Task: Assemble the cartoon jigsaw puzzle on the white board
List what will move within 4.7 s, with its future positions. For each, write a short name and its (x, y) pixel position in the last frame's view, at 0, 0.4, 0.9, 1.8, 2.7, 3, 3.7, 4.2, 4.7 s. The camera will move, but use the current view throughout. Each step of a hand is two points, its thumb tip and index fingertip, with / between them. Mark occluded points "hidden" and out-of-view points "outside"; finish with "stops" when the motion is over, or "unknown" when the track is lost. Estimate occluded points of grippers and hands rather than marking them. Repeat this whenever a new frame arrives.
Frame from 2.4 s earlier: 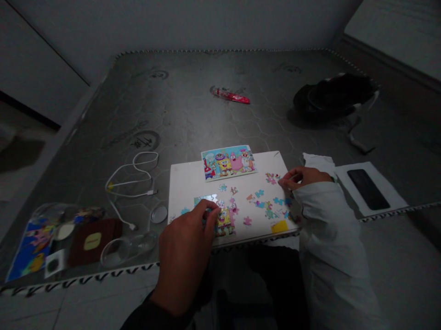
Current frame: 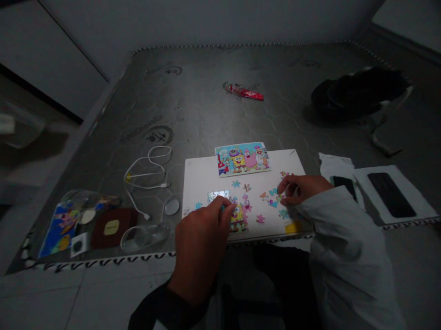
green and pink jigsaw piece: (282, 201) (279, 200) (245, 200) (251, 214) (246, 222) (247, 223) stops
left hand: (229, 207)/(228, 209) (230, 207)/(228, 210) (244, 212)/(240, 198) (242, 220)/(233, 216) (239, 223)/(234, 223) (239, 223)/(235, 223) (239, 222)/(234, 223) (237, 222)/(234, 223) (246, 220)/(244, 217)
right hand: (283, 201)/(281, 194) (284, 201)/(280, 198) (257, 201)/(249, 199) (255, 208)/(256, 208) (256, 220)/(254, 221) (256, 222)/(253, 223) (264, 217)/(271, 212) (275, 207)/(280, 204) (298, 191)/(302, 193)

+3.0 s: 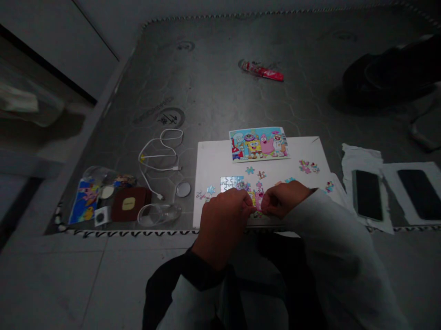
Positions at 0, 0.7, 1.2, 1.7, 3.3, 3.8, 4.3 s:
left hand: (250, 210)/(246, 209) (251, 209)/(245, 209) (249, 208)/(246, 209) (259, 207)/(256, 204) (277, 210)/(277, 210) (244, 200)/(242, 201) (193, 198)/(191, 193)
right hand: (268, 210)/(264, 210) (277, 206)/(285, 201) (290, 196)/(295, 195) (316, 182)/(320, 185) unknown

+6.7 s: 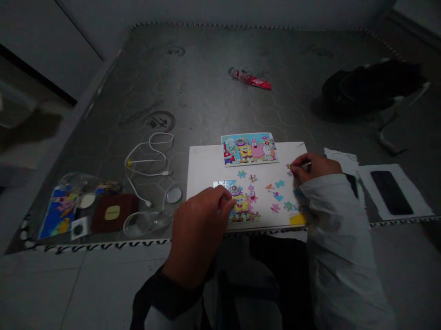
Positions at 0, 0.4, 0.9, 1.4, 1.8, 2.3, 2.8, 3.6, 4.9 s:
pink multicolored jigsaw piece: (290, 167) (289, 166) (284, 169) (266, 208) (260, 214) stops
left hand: (229, 202)/(227, 205) (243, 208)/(238, 207) (248, 211)/(241, 212) (252, 218)/(242, 216) (251, 218)/(243, 215) (251, 218)/(243, 215) (250, 218)/(242, 215) (250, 218)/(242, 216) (231, 206)/(228, 211)
right hand: (291, 169)/(295, 167) (291, 168)/(290, 165) (288, 169)/(285, 167) (268, 206)/(268, 205) (266, 210)/(265, 210) (265, 212)/(265, 210) (266, 210)/(264, 210) (268, 211)/(265, 211) (273, 204)/(276, 202)

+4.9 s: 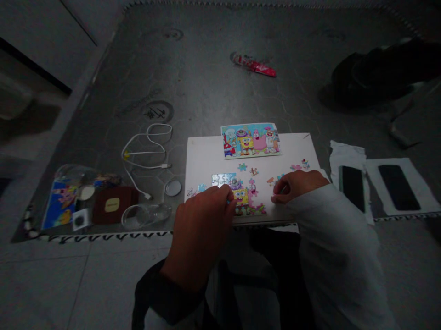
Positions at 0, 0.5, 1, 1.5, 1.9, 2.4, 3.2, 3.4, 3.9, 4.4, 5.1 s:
pink jigsaw piece: (273, 200) (270, 197) (270, 199) (266, 202) (264, 205) (267, 208) (268, 204) (266, 204) (262, 201) (256, 197) (257, 195)
left hand: (230, 200)/(227, 205) (235, 203)/(231, 207) (234, 202)/(232, 207) (239, 207)/(238, 210) (257, 212)/(248, 207) (257, 213)/(248, 208) (255, 212)/(248, 209) (255, 212)/(248, 209) (256, 213)/(249, 209) (251, 213)/(243, 208) (251, 212)/(243, 208)
right hand: (275, 199)/(277, 196) (273, 195)/(271, 191) (274, 202)/(275, 195) (274, 201)/(275, 199) (271, 202)/(276, 205) (269, 207)/(278, 212) (272, 204)/(278, 204) (271, 201)/(271, 200) (270, 199)/(266, 197) (260, 197)/(255, 195) (263, 193)/(259, 193)

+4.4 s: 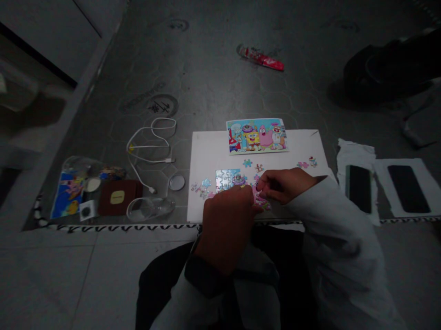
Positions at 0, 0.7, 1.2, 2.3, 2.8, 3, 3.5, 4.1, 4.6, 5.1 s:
pink jigsaw piece: (260, 193) (261, 191) (262, 194) (261, 189) (260, 191) (263, 194) (271, 188) stops
left hand: (255, 209)/(247, 205) (255, 208)/(247, 204) (256, 209)/(247, 205) (256, 189)/(258, 183) (255, 190)/(258, 183) (251, 190)/(251, 189) (241, 189)/(240, 188) (213, 183)/(212, 183) (223, 185)/(221, 185) (236, 188)/(233, 187)
right hand: (264, 194)/(259, 191) (267, 190)/(263, 190) (268, 195)/(269, 196) (260, 192)/(263, 194) (261, 191)/(264, 192) (267, 191)/(270, 192) (278, 183)/(283, 186) (289, 168)/(296, 170) (315, 178)/(320, 176) (327, 172)/(332, 171)

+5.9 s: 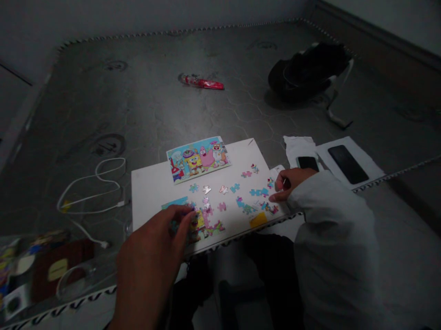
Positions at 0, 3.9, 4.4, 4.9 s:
left hand: (189, 216)/(189, 213) (144, 225)/(140, 227) (150, 235)/(144, 230) (154, 242)/(155, 235)

